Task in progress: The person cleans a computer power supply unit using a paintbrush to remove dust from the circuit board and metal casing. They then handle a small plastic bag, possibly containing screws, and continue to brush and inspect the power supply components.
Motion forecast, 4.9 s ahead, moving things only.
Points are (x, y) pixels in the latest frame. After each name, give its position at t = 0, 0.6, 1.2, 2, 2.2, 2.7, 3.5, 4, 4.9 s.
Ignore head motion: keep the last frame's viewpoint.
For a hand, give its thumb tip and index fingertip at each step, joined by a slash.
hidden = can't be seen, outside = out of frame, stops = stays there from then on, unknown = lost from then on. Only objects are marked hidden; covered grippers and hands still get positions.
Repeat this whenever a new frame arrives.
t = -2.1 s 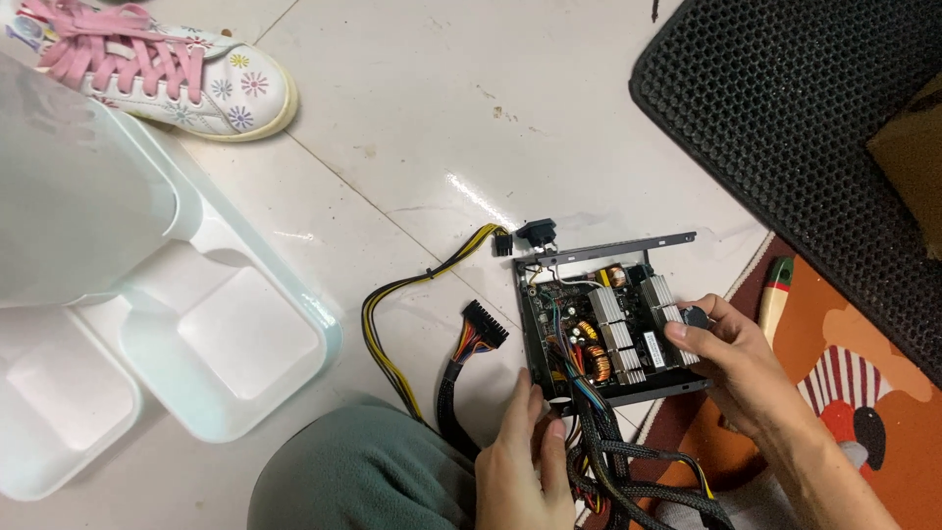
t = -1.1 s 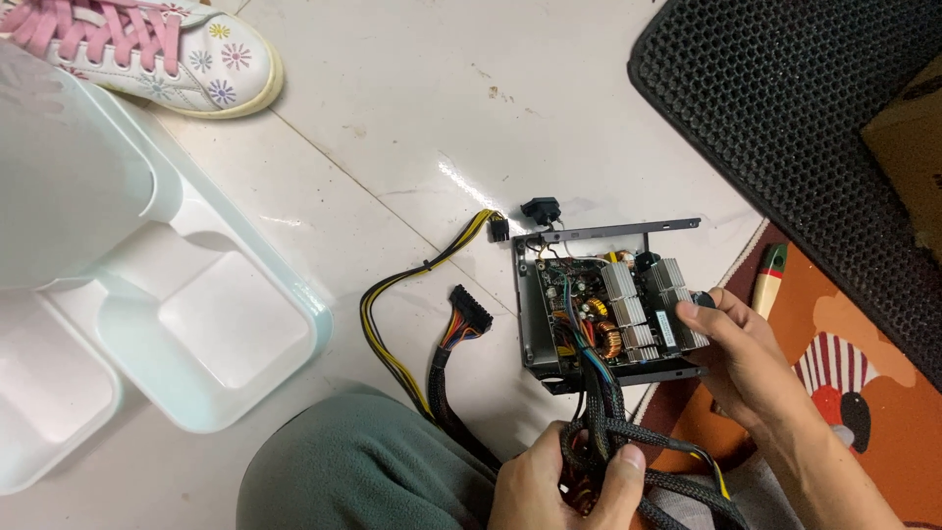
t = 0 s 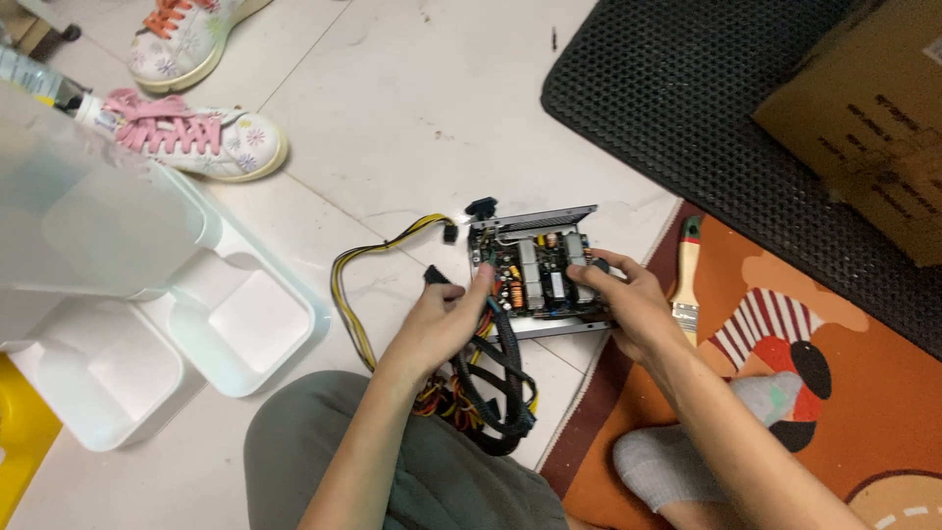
open power supply unit with cables: (539, 274) (542, 278) (668, 290) hidden hidden outside outside outside outside
left hand: (496, 276)/(459, 301) (528, 374)/(498, 339) (643, 439)/(615, 394) unknown
right hand: (564, 270)/(589, 255) (565, 276)/(594, 266) (728, 301)/(765, 240) unknown

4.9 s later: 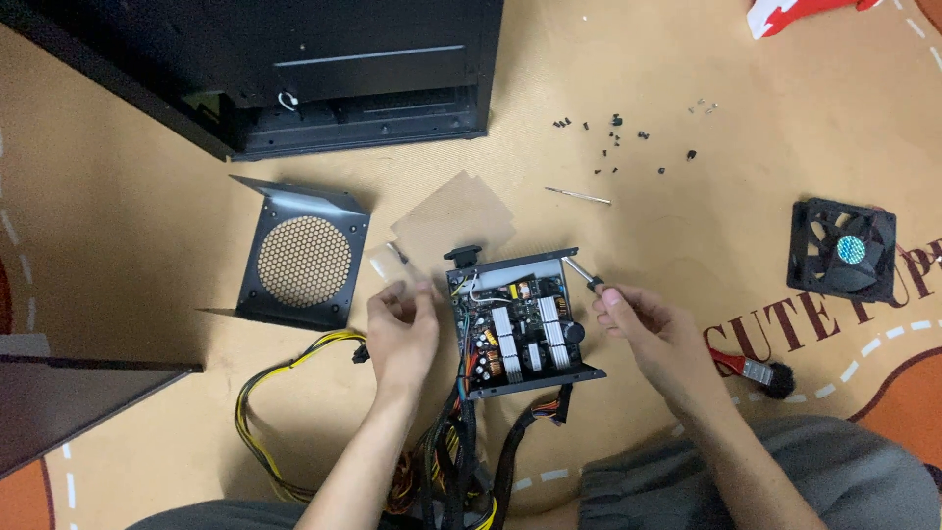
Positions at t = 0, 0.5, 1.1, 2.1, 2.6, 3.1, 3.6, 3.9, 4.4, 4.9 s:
clear plastic sheet: (445, 231) (365, 237) (456, 371) (393, 395) (415, 376) (412, 376) (421, 374) (461, 412) (562, 482) (618, 489)
left hand: (429, 290)/(405, 292) (313, 275)/(311, 277) (354, 396)/(331, 360) (402, 409)/(394, 390) (389, 410)/(392, 363) (375, 412)/(347, 332) (391, 413)/(364, 337) (434, 403)/(430, 374) (543, 459)/(541, 405) (544, 500)/(545, 494)
right hand: (606, 296)/(599, 290) (620, 298)/(609, 288) (549, 406)/(541, 380) (439, 417)/(476, 355) (461, 386)/(483, 331) (468, 384)/(492, 319) (471, 388)/(499, 340) (549, 384)/(553, 306) (606, 432)/(593, 404) (688, 438)/(686, 424)

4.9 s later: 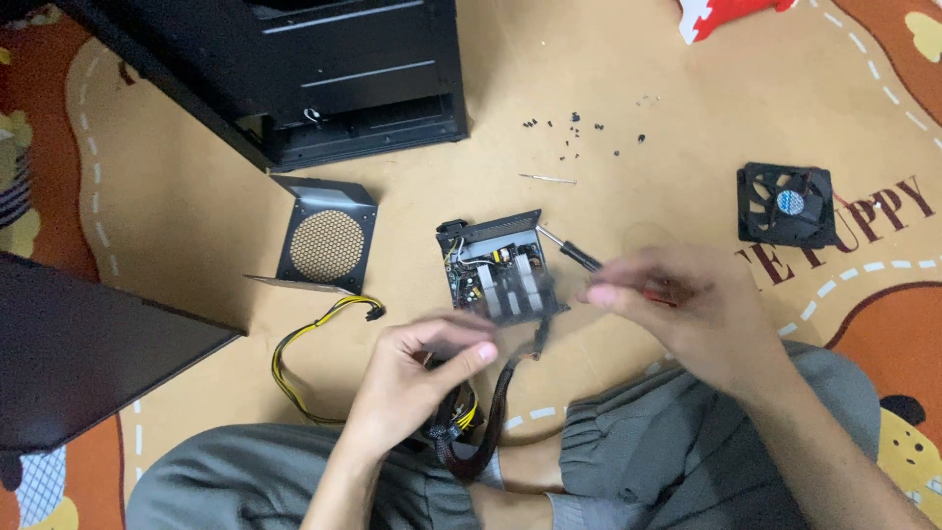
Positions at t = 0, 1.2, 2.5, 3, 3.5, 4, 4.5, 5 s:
clear plastic sheet: (537, 324) (606, 309) (681, 238) (370, 435) outside outside outside outside
red and gold brush with black bristles: (659, 297) hidden outside (520, 506) outside outside outside outside
left hand: (492, 351)/(494, 348) (437, 307)/(402, 273) (650, 280)/(640, 229) outside/(343, 444) outside outside outside outside
right hand: (593, 294)/(593, 286) (667, 308)/(669, 295) (909, 245)/(899, 229) (489, 481)/(465, 456) outside outside outside outside

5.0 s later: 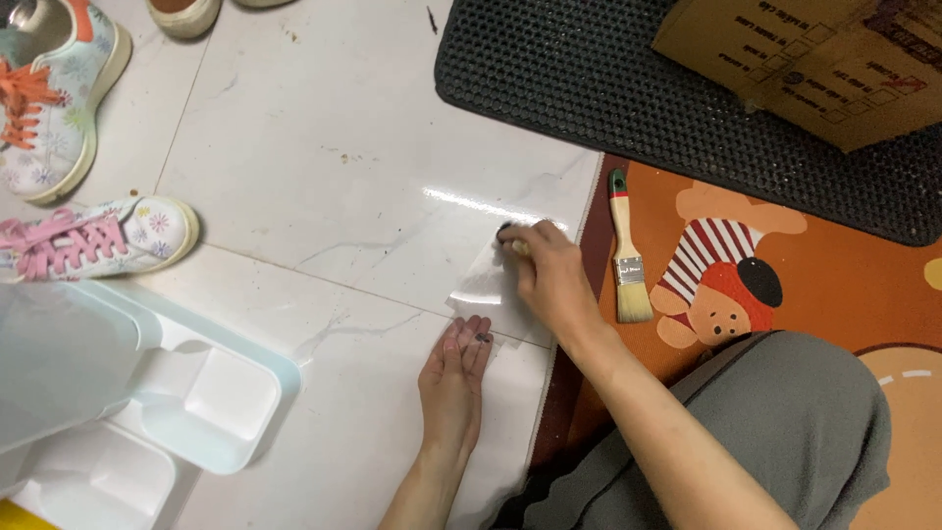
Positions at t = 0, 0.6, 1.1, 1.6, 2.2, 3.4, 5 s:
clear plastic sheet: (497, 275) (497, 282) (482, 221) (494, 270) (499, 265) (497, 288) outside
red and gold brush with black bristles: (514, 241) (513, 329) (696, 272) (490, 260) (564, 273) (651, 237) outside
wooden paintbrush with green tip: (626, 246) (626, 246) (626, 246) (626, 246) (626, 246) (631, 243) outside
left hand: (448, 341)/(462, 319) (449, 332)/(457, 310) (480, 316)/(501, 287) (475, 347)/(496, 322) (475, 335)/(496, 316) (411, 296)/(403, 319) (880, 378)/outside
right hand: (519, 253)/(500, 237) (518, 318)/(504, 314) (638, 241)/(634, 222) (493, 267)/(476, 255) (535, 276)/(539, 280) (611, 262)/(631, 260) outside

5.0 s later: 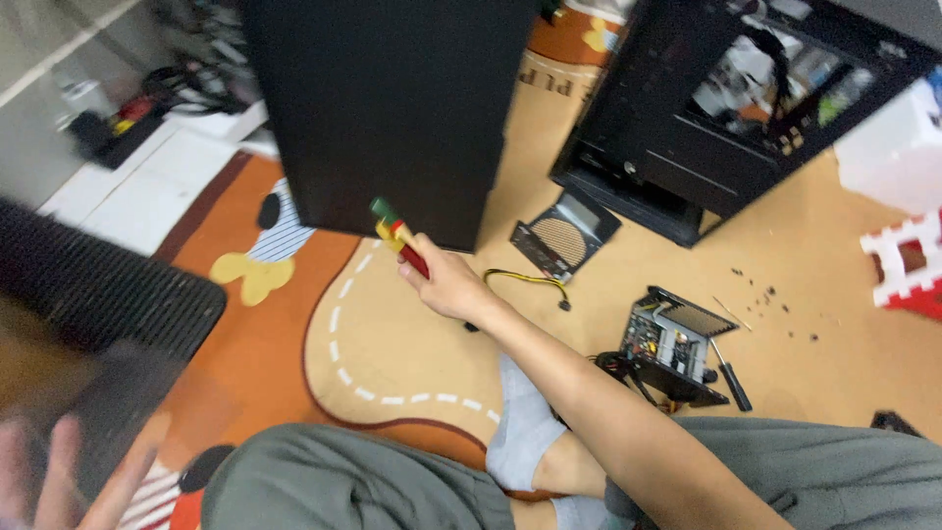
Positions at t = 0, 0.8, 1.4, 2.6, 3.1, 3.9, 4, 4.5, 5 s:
open power supply unit with cables: (670, 346) (670, 346) (670, 346) (628, 338) (630, 336) (631, 342) (628, 343) (634, 346) (637, 335)
clear plastic sheet: (96, 390) (785, 164) (794, 378) (827, 381) (809, 425) (811, 410) (833, 403) (856, 410) (773, 381)
red and gold brush with black bristles: (412, 259) (686, 222) hidden hidden hidden hidden hidden hidden hidden
wooden paintbrush with green tip: (403, 236) (691, 203) hidden hidden hidden hidden hidden hidden hidden
black-handled screwdriver: (730, 377) (730, 377) (730, 377) (730, 377) (730, 377) (788, 364) stops
left hand: (133, 516)/(108, 439) (795, 170)/(799, 164) (807, 386)/(815, 387) (720, 351)/(760, 318) (733, 356)/(758, 322) (704, 334)/(740, 304) (688, 329)/(724, 297) (692, 331)/(722, 300) (739, 343)/(755, 315)
right hand: (400, 268)/(412, 264) (774, 221)/(708, 232) (822, 381)/(808, 359) (889, 419)/(878, 397) (826, 398)/(811, 393) (806, 366)/(813, 367) (833, 384)/(837, 384) (864, 396)/(868, 407) (834, 401)/(830, 389)

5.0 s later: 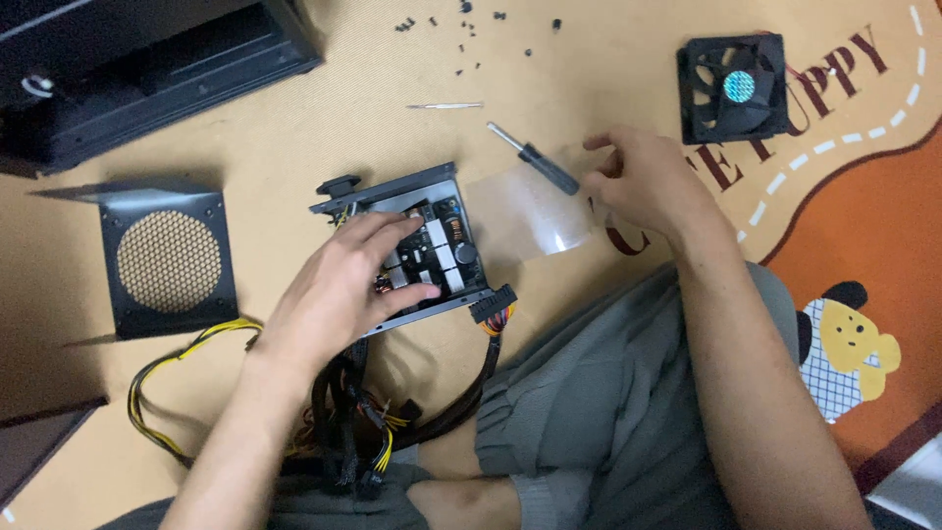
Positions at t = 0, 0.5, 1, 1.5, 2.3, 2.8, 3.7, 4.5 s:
clear plastic sheet: (533, 211) (547, 199) (534, 213) (534, 211) (542, 206) (532, 209) (474, 228) (471, 228)
left hand: (435, 295)/(422, 224) (451, 297)/(452, 214) (450, 300)/(440, 222) (444, 292)/(426, 212) (438, 292)/(419, 206) stops
right hand: (595, 179)/(586, 149) (600, 174)/(588, 157) (596, 188)/(580, 165) (595, 185)/(582, 162) (600, 184)/(588, 168) (591, 183)/(578, 170) (471, 218)/(454, 197) (477, 216)/(455, 198)

